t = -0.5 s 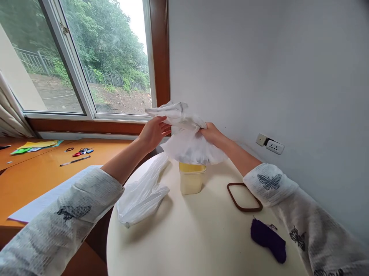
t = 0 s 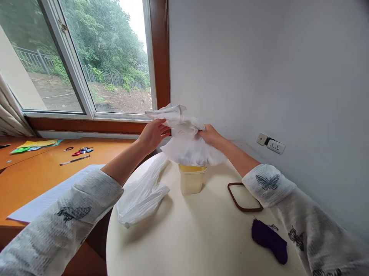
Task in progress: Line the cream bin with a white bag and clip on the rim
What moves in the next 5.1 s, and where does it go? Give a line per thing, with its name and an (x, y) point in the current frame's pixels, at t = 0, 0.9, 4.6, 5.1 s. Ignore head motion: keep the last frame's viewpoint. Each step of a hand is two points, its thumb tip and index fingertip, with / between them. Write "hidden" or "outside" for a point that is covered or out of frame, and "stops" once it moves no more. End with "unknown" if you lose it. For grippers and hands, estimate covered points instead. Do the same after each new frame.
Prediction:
white plastic bag: (187, 141) (190, 149) (194, 176) (192, 172)
left hand: (167, 120)/(169, 121) (175, 138)/(174, 137) unknown
right hand: (195, 133)/(196, 135) (193, 138)/(191, 139) (213, 179)/(212, 184) unknown

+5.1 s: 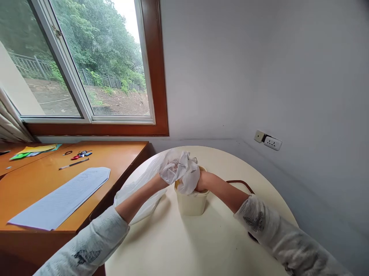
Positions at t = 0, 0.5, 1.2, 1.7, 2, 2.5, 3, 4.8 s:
white plastic bag: (183, 172) (182, 162) (186, 160) (191, 155) (192, 153) (191, 154) (193, 154) (190, 177)
left hand: (185, 170)/(184, 172) (181, 151)/(176, 155) (184, 141)/(185, 141) (167, 133)/(169, 132) (156, 129)/(157, 126) (150, 126)/(150, 124) (148, 127)/(147, 124) (161, 158)/(156, 156)

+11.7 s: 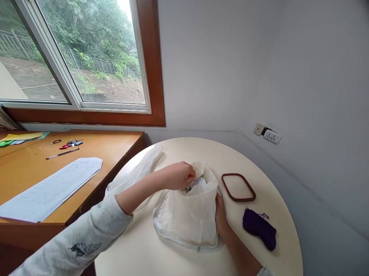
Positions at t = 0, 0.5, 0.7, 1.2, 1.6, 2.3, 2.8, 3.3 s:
left hand: (192, 178)/(189, 187) (190, 186)/(194, 184) (195, 183)/(197, 178) (195, 160)/(193, 164) (191, 160)/(183, 165) (187, 161)/(177, 163) (174, 159)/(178, 162) (182, 196)/(168, 163)
right hand: (210, 192)/(205, 192) (208, 192)/(202, 189) (208, 192)/(202, 188) (215, 188)/(212, 182) (209, 197)/(213, 183) (208, 197)/(212, 186) (210, 196)/(212, 184) (216, 160)/(202, 155)

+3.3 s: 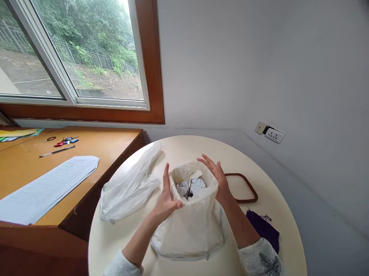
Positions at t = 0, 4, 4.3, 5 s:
white plastic bag: (190, 218) (196, 227) (195, 228) (193, 230)
crumpled paper scraps: (191, 187) (198, 183) (197, 184) (197, 187)
right hand: (218, 161)/(204, 155) (217, 187)/(206, 184) unknown

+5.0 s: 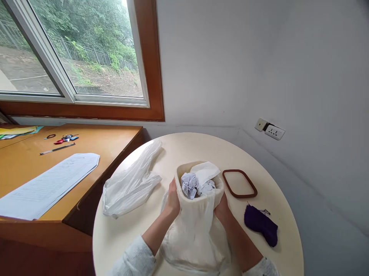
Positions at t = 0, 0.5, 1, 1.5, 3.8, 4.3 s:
crumpled paper scraps: (198, 182) (197, 184) (191, 187) (194, 187) stops
left hand: (178, 176)/(186, 180) (170, 172)/(173, 168) (188, 199)/(178, 164) (194, 212)/(175, 164) (197, 208)/(182, 171) unknown
right hand: (211, 182)/(205, 178) (234, 173)/(224, 167) (191, 182)/(190, 182) (194, 167)/(190, 171) (201, 200)/(193, 202) (200, 195)/(189, 197)

